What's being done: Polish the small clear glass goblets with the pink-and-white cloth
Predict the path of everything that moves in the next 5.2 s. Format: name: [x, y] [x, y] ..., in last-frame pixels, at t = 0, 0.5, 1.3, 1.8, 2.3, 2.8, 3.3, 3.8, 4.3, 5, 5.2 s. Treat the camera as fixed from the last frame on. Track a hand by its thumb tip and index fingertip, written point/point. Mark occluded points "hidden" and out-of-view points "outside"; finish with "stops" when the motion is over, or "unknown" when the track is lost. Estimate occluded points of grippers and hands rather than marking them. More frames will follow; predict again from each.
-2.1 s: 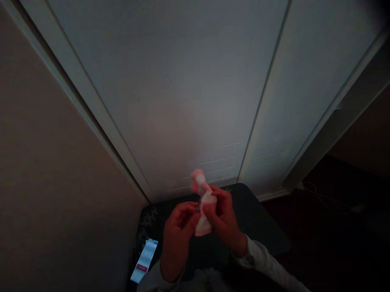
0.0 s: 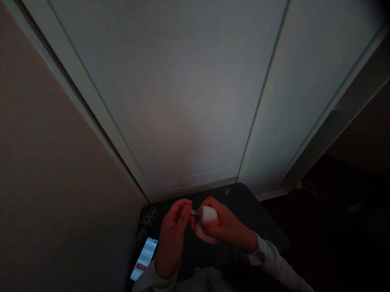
small clear glass goblet: [198, 213] [197, 211] [197, 211] [200, 214] [201, 213] [202, 214] [199, 212] [199, 211] [206, 212] [208, 214] [204, 218]
pink-and-white cloth: [208, 220] [209, 219] [206, 213] [211, 214] [211, 213] [212, 214] [209, 213] [211, 217] [214, 215] [219, 214] [212, 211]
left hand: [188, 205]/[191, 204] [185, 203]/[187, 202] [195, 214]/[195, 208] [195, 215]/[195, 210] [196, 213]/[196, 208] [198, 221]/[198, 207] [193, 213]/[194, 208] [191, 205]/[195, 207] [203, 216]/[201, 216] [206, 224]/[206, 220] [206, 224]/[206, 218]
right hand: [204, 228]/[202, 217] [206, 224]/[202, 204] [198, 216]/[197, 209] [203, 219]/[205, 211] [202, 217]/[205, 212] [203, 218]/[207, 213] [204, 217]/[205, 215] [200, 221]/[201, 207] [218, 197]/[208, 206] [226, 188]/[208, 195] [217, 197]/[208, 191]

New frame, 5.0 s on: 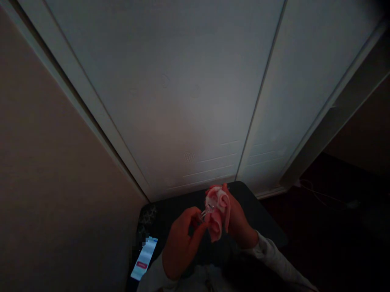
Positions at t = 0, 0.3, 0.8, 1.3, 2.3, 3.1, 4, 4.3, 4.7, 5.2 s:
small clear glass goblet: [207, 212] [202, 215] [204, 216] [207, 217] [209, 213] [207, 211] [197, 216] [201, 212] [201, 212] [203, 218]
pink-and-white cloth: [217, 212] [210, 209] [211, 208] [213, 213] [215, 211] [213, 209] [203, 216] [206, 210] [207, 214] [211, 216]
left hand: [204, 221]/[204, 218] [204, 221]/[205, 216] [206, 222]/[205, 215] [208, 223]/[207, 220] [205, 222]/[203, 219] [202, 214]/[199, 216] [202, 216]/[200, 216] [203, 219]/[202, 217] [195, 214]/[193, 211] [204, 223]/[201, 222]
right hand: [224, 186]/[206, 193] [215, 195]/[206, 189] [204, 203]/[206, 203] [212, 188]/[213, 200] [208, 186]/[213, 197] [215, 185]/[207, 194] [198, 222]/[199, 222] [197, 217]/[199, 208] [198, 220]/[200, 207] [208, 196]/[205, 210]

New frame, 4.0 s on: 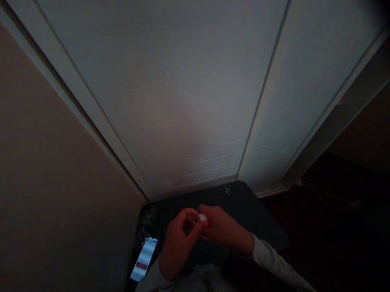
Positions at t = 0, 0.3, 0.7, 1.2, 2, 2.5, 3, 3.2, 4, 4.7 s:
small clear glass goblet: [196, 221] [200, 217] [201, 216] [203, 223] [208, 226] [207, 224] [205, 220] [198, 213] [194, 207] [200, 210]
pink-and-white cloth: [203, 220] [206, 213] [207, 219] [212, 221] [219, 227] [221, 229] [217, 211] [211, 217] [206, 220] [214, 222]
left hand: [202, 221]/[199, 220] [203, 224]/[201, 222] [194, 218]/[192, 215] [204, 228]/[201, 227] [206, 235]/[203, 230] [203, 232]/[198, 230] [198, 226]/[196, 227] [189, 217]/[189, 219] [187, 211]/[188, 213] [191, 215]/[192, 214]
right hand: [198, 226]/[198, 226] [197, 221]/[198, 211] [197, 225]/[199, 211] [208, 199]/[205, 214] [215, 198]/[210, 215] [214, 199]/[209, 215] [214, 193]/[213, 197] [211, 202]/[210, 208] [202, 222]/[196, 206] [202, 215]/[202, 215]

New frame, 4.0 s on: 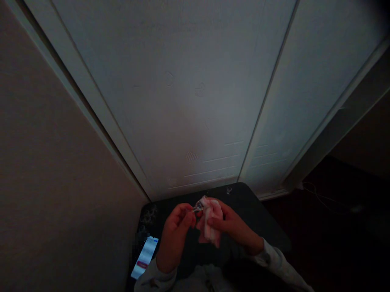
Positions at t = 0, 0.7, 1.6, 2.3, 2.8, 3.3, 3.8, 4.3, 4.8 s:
small clear glass goblet: [199, 207] [204, 210] [204, 205] [208, 213] [212, 222] [216, 225] [206, 212] [202, 220] [200, 222]
pink-and-white cloth: [211, 220] [219, 222] [221, 220] [220, 219] [217, 208] [217, 214] [223, 208] [209, 219] [209, 222]
left hand: [191, 210]/[192, 212] [196, 214]/[196, 213] [200, 224]/[202, 209] [203, 228]/[210, 212] [209, 233]/[212, 217] [211, 237]/[214, 225] [204, 221]/[204, 216] [206, 227]/[207, 221] [204, 226]/[203, 222]
right hand: [208, 221]/[201, 205] [206, 215]/[206, 214] [215, 212]/[209, 203] [211, 211]/[212, 210] [220, 201]/[211, 191] [218, 201]/[212, 214] [232, 198]/[217, 189] [205, 206]/[203, 210] [207, 208]/[203, 211]

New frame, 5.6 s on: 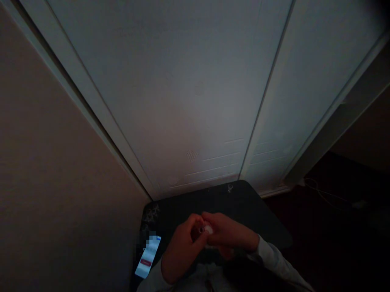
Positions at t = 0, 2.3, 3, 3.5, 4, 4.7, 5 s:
small clear glass goblet: [201, 230] [213, 233] [210, 211] [214, 216] [206, 222] [207, 224] [207, 226]
pink-and-white cloth: [208, 230] [227, 235] [216, 234] [215, 233] [213, 246] [212, 248] [213, 249]
left hand: [208, 231]/[207, 229] [217, 242]/[218, 227] [205, 228]/[208, 209] [204, 233]/[210, 212] [207, 228]/[208, 217] stops
right hand: [205, 241]/[203, 233] [213, 214]/[206, 220] [210, 216]/[200, 212] [209, 222]/[204, 213] [202, 230]/[199, 226] [202, 229]/[201, 230] [200, 229]/[198, 235]

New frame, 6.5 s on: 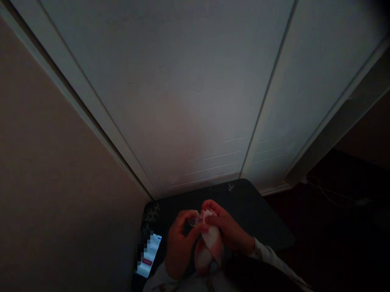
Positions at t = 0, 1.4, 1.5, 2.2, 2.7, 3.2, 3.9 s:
small clear glass goblet: [195, 219] [197, 219] [197, 219] [187, 213] [187, 214] [187, 215] [191, 217]
pink-and-white cloth: [209, 241] [209, 246] [209, 246] [205, 228] [203, 222] [202, 229] [213, 231]
left hand: [200, 222]/[199, 218] [201, 225]/[201, 218] [200, 224]/[199, 217] [191, 212]/[187, 207] [189, 210]/[186, 208] [186, 211]/[188, 209] [191, 214]/[190, 209]
right hand: [205, 221]/[204, 208] [197, 229]/[194, 230] [197, 227]/[196, 228] [202, 227]/[206, 227] [208, 226]/[211, 229] [208, 232]/[215, 236] [207, 229]/[206, 225]

